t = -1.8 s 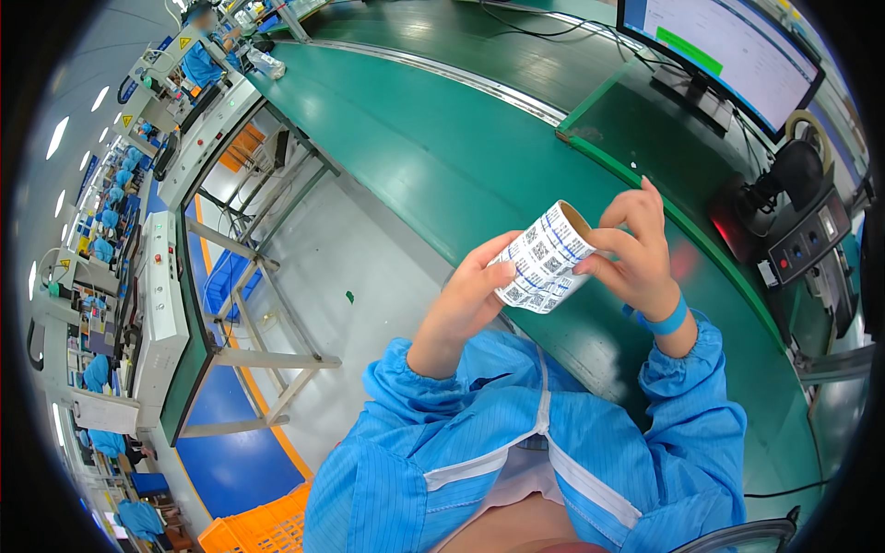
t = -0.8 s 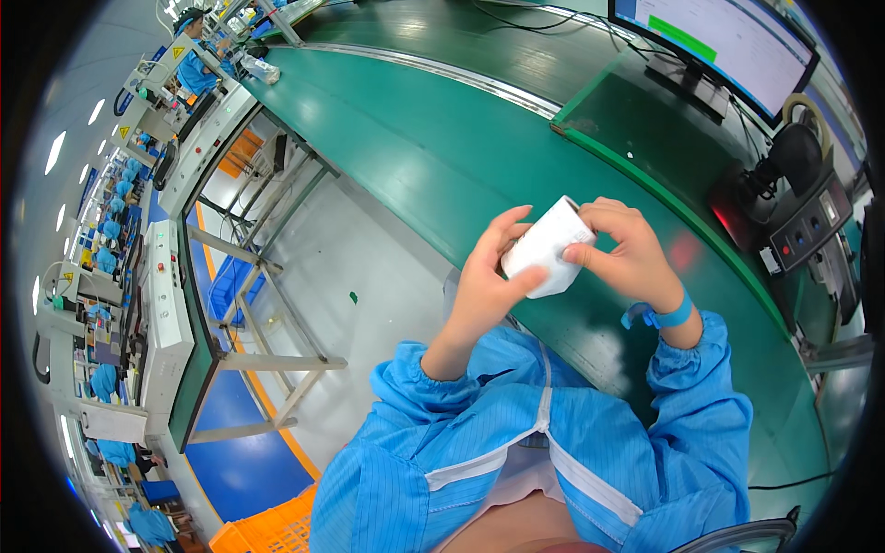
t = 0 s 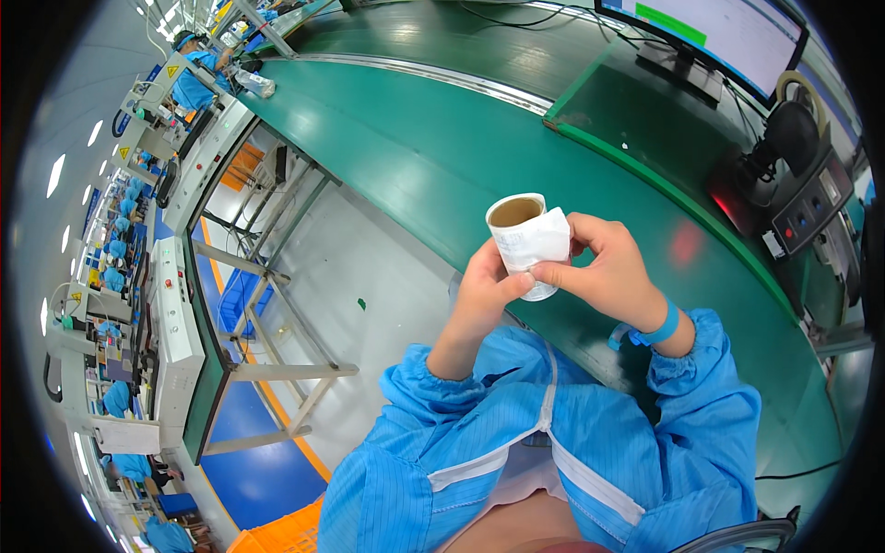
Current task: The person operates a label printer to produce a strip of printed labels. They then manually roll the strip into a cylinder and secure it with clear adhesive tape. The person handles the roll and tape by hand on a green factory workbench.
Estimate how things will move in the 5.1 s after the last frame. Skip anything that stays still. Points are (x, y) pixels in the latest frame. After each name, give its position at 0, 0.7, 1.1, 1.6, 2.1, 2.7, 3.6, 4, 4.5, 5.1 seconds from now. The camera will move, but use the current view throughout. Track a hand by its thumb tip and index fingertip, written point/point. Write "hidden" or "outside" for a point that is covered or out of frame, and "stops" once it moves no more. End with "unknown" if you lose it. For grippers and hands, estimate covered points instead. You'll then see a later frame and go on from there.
roll of printed white labels: (528, 245) (521, 281) (514, 275) (523, 282) (510, 268) (511, 283) (513, 291) (504, 265) (514, 267) (525, 228)
left hand: (524, 274)/(524, 223) (491, 285)/(537, 242) (477, 270)/(533, 235) (489, 282)/(548, 252) (518, 309)/(481, 239) (532, 318)/(484, 254) (539, 310)/(491, 266) (538, 282)/(493, 241) (532, 295)/(499, 237) (458, 267)/(472, 201)
right hand: (535, 275)/(553, 251) (527, 292)/(544, 237) (545, 343)/(519, 214) (548, 319)/(521, 231) (544, 297)/(529, 231) (541, 306)/(531, 246) (543, 304)/(516, 239) (523, 307)/(531, 248) (539, 287)/(534, 226) (556, 210)/(533, 231)

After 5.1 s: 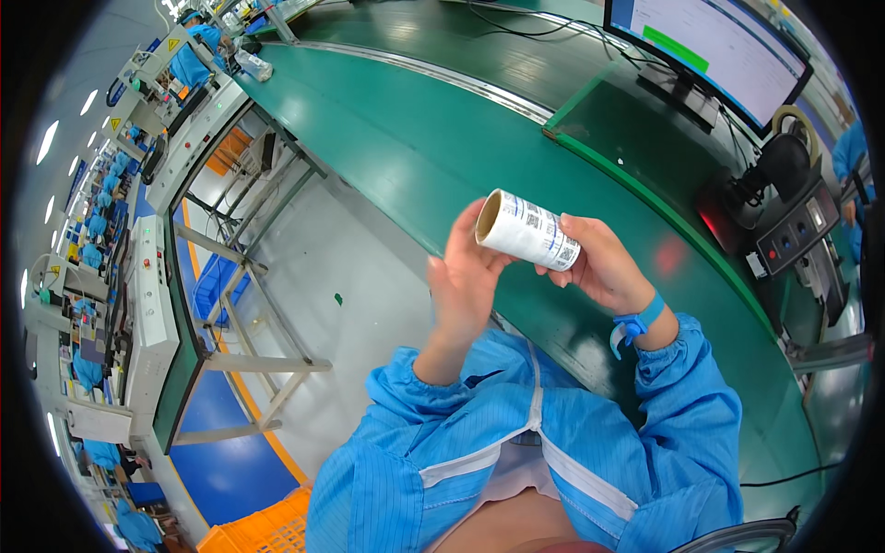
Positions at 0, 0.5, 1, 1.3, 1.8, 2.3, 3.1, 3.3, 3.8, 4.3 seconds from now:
roll of printed white labels: (527, 231) (522, 258) (521, 240) (521, 240) (519, 239) (520, 239) (528, 251) (561, 266) (561, 283) (565, 314)
left hand: (463, 264)/(475, 200) (517, 284)/(519, 234) (519, 267)/(503, 214) (506, 253)/(500, 213) (522, 262)/(502, 210) (528, 267)/(506, 212) (541, 288)/(534, 230) (547, 270)/(561, 240) (553, 284)/(562, 239) (560, 315)/(567, 254)
right hand: (560, 216)/(534, 235) (550, 259)/(540, 226) (535, 273)/(527, 217) (544, 249)/(531, 222) (544, 248)/(543, 241) (527, 260)/(533, 256) (548, 271)/(552, 248) (566, 298)/(580, 269) (580, 301)/(594, 283) (604, 250)/(611, 248)

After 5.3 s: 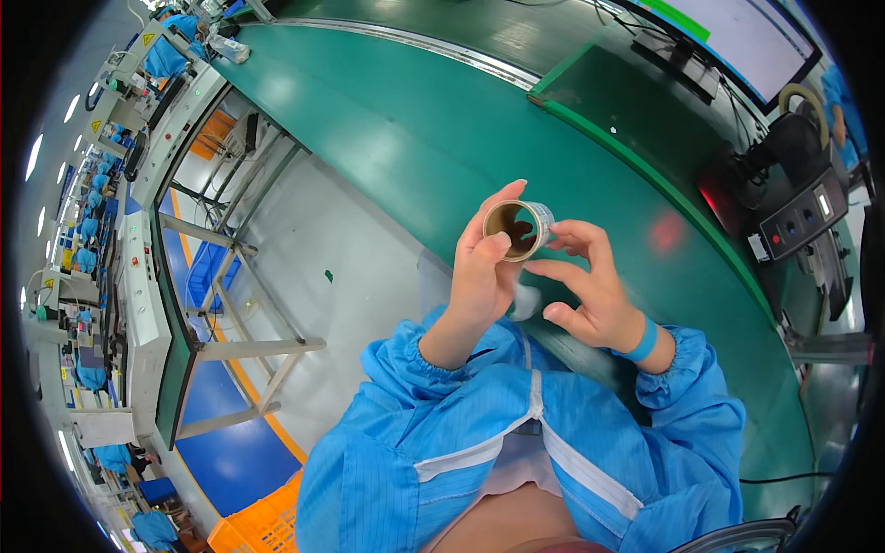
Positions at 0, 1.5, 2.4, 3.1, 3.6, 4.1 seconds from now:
roll of printed white labels: (517, 231) (571, 291) (564, 268) (556, 265) (555, 264) (502, 215)
left hand: (505, 237)/(514, 186) (560, 326)/(568, 237) (552, 310)/(547, 254) (547, 300)/(547, 274) (547, 298)/(546, 275) (462, 215)/(486, 202)
right hand: (543, 303)/(539, 269) (584, 317)/(586, 302) (571, 295)/(578, 244) (568, 293)/(570, 239) (567, 298)/(563, 253) (616, 199)/(625, 158)

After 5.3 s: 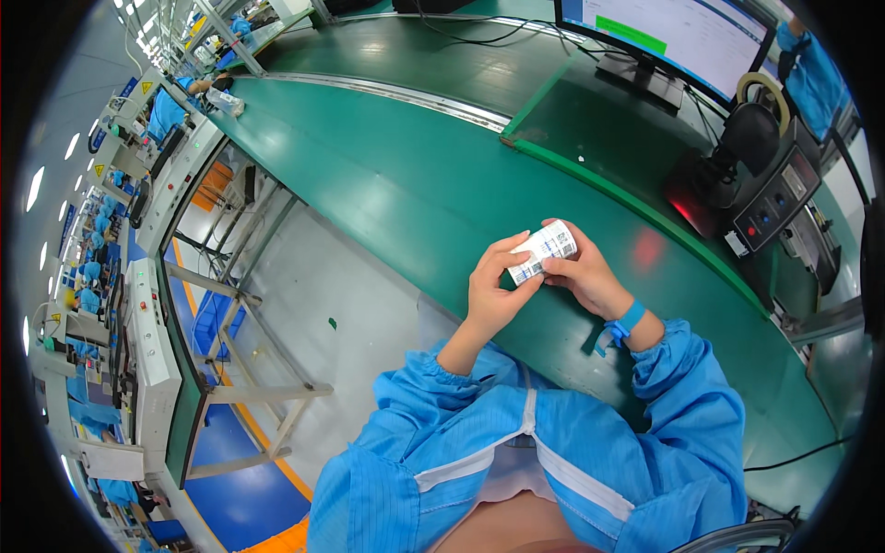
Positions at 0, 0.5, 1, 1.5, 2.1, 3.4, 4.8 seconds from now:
roll of printed white labels: (541, 253) (545, 248) (558, 247) (560, 236) (555, 243) (552, 240) (548, 237)
left hand: (536, 278)/(526, 256) (539, 278)/(529, 245) (548, 267)/(537, 237) (544, 264)/(533, 226) (541, 256)/(539, 232) (533, 247)/(535, 215) (545, 259)/(533, 232)
right hand: (544, 258)/(543, 227) (549, 252)/(552, 224) (560, 261)/(567, 215) (561, 249)/(569, 205) (557, 258)/(576, 191) (561, 271)/(563, 231) (557, 261)/(554, 239)

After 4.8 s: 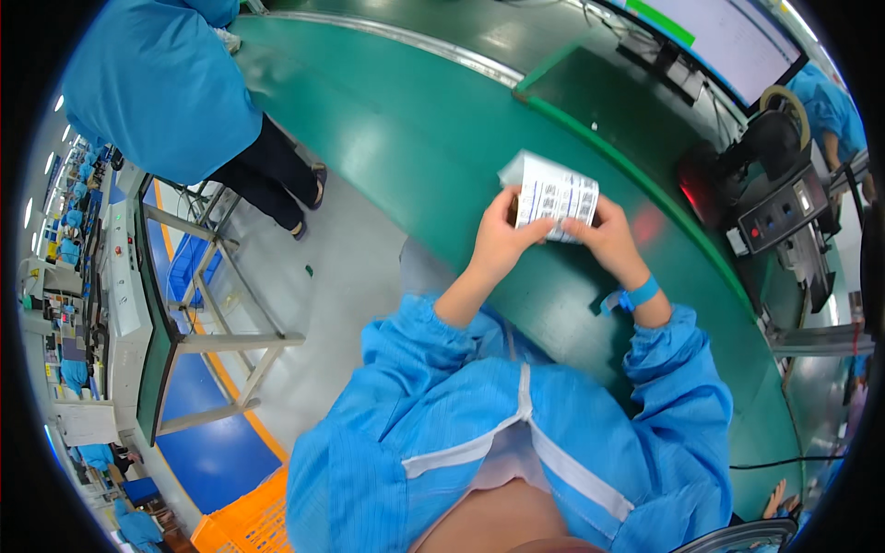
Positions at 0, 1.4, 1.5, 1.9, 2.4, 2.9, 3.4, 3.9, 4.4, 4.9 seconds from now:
roll of printed white labels: (555, 199) (563, 215) (562, 216) (561, 218) (560, 219) (559, 224) (551, 225) (558, 202) (547, 215) (536, 221)
left hand: (549, 221)/(538, 192) (545, 218)/(540, 200) (543, 216)/(539, 199) (544, 213)/(537, 196) (549, 243)/(519, 189) (552, 257)/(546, 195) (532, 250)/(535, 188) (516, 216)/(525, 196) (540, 241)/(536, 178) (536, 228)/(524, 191)
right hand: (561, 225)/(560, 202) (559, 248)/(558, 202) (556, 261)/(554, 206) (559, 264)/(553, 211) (567, 255)/(561, 197) (567, 258)/(561, 199) (560, 255)/(554, 200) (548, 241)/(554, 205) (578, 217)/(545, 212) (546, 261)/(543, 212)

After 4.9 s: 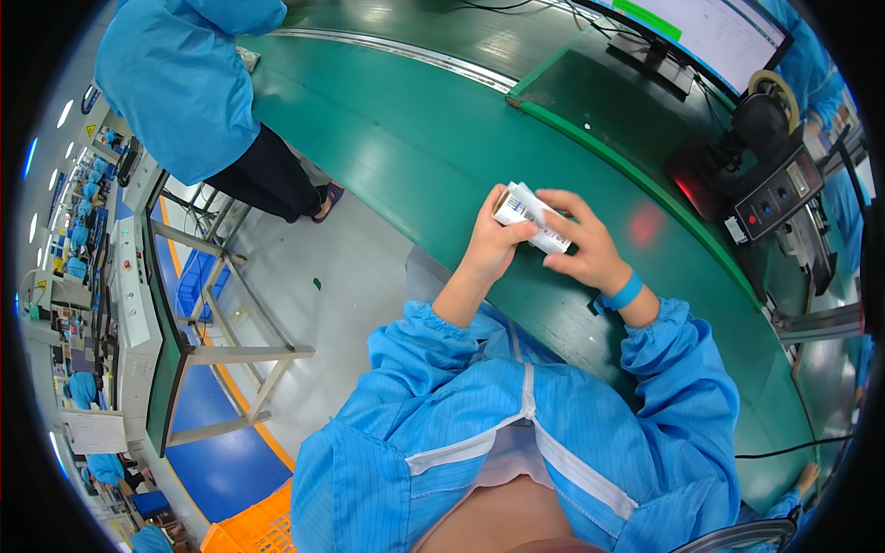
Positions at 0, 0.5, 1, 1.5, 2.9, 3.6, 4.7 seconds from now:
roll of printed white labels: (532, 220) (532, 220) (543, 234) (553, 266) (529, 225) (584, 278) (554, 348)
yellowish adhesive tape roll: (773, 100) (773, 100) (773, 100) (773, 100) (776, 100) (713, 125) (577, 239)
left hand: (533, 226)/(520, 192) (516, 216)/(520, 189) (526, 228)/(531, 211) (539, 267)/(545, 249) (515, 250)/(535, 217) (558, 311)/(589, 243) (527, 361)/(560, 301)
right hand: (544, 258)/(538, 210) (539, 247)/(528, 216) (567, 254)/(552, 245) (572, 271)/(551, 264) (795, 91)/(797, 97) (761, 120)/(738, 103) (619, 204)/(620, 199)

